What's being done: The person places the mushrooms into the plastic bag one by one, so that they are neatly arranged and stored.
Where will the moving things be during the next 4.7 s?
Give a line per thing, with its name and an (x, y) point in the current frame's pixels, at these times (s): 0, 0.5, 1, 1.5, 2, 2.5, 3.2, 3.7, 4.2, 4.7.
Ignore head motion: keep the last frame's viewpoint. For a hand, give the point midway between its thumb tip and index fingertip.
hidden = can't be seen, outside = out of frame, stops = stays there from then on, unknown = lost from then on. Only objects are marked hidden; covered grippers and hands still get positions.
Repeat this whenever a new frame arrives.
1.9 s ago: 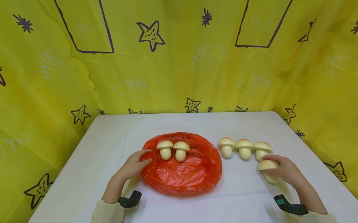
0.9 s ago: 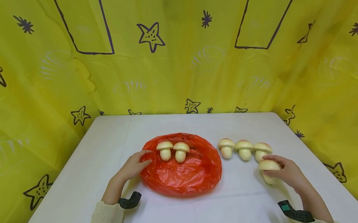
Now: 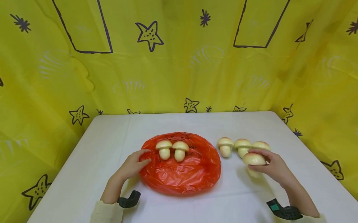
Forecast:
cream toy mushroom: (255, 164) (243, 158) (226, 150) (210, 149) (202, 149) (199, 150) (196, 151) (194, 151) stops
right hand: (252, 158) (240, 152) (224, 145) (209, 144) (201, 144) (197, 145) (194, 147) (193, 147) stops

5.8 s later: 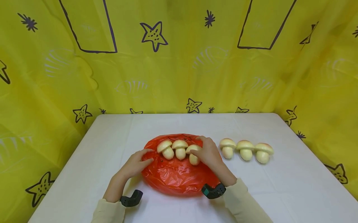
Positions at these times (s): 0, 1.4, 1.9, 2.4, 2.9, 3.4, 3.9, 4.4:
right hand: (196, 145) (219, 141) (225, 141) (228, 141) (228, 142) (227, 143) stops

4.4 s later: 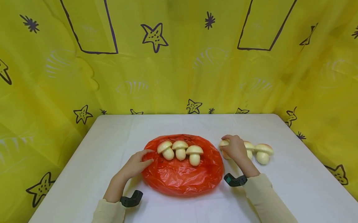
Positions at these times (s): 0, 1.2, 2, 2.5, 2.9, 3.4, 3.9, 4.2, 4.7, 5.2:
cream toy mushroom: (225, 149) (225, 148) (225, 149) (226, 149) (226, 149) (227, 149) (228, 149) (227, 148) (220, 149) (212, 154)
right hand: (225, 144) (224, 144) (224, 145) (225, 144) (225, 144) (225, 143) (226, 142) (225, 141) (219, 143) (210, 148)

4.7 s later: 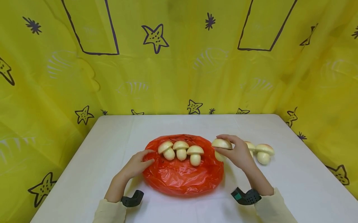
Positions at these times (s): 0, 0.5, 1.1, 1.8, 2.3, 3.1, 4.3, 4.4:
cream toy mushroom: (221, 149) (212, 154) (197, 159) (182, 160) (172, 163) (167, 167) (162, 169) (162, 169)
right hand: (220, 143) (211, 148) (194, 155) (179, 154) (170, 158) (165, 161) (161, 165) (161, 164)

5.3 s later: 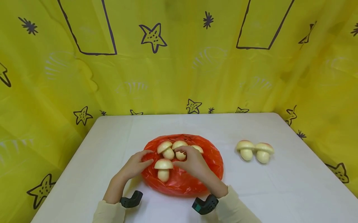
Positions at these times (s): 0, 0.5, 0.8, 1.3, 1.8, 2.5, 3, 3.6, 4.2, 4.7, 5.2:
right hand: (176, 157) (187, 151) (194, 146) (205, 140) (215, 136) (231, 133) (241, 134) (247, 137) (246, 144) (243, 146) (242, 147)

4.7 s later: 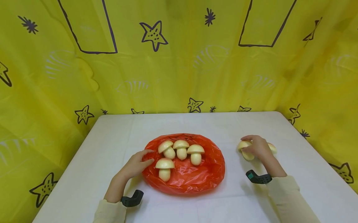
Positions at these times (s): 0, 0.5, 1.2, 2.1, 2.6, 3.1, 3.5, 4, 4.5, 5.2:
cream toy mushroom: (246, 149) (246, 150) (244, 151) (243, 152) (240, 153) (235, 156) (229, 158) (220, 157) (205, 160) (188, 168)
right hand: (245, 146) (244, 146) (241, 146) (239, 146) (237, 147) (232, 149) (226, 151) (218, 149) (203, 153) (187, 161)

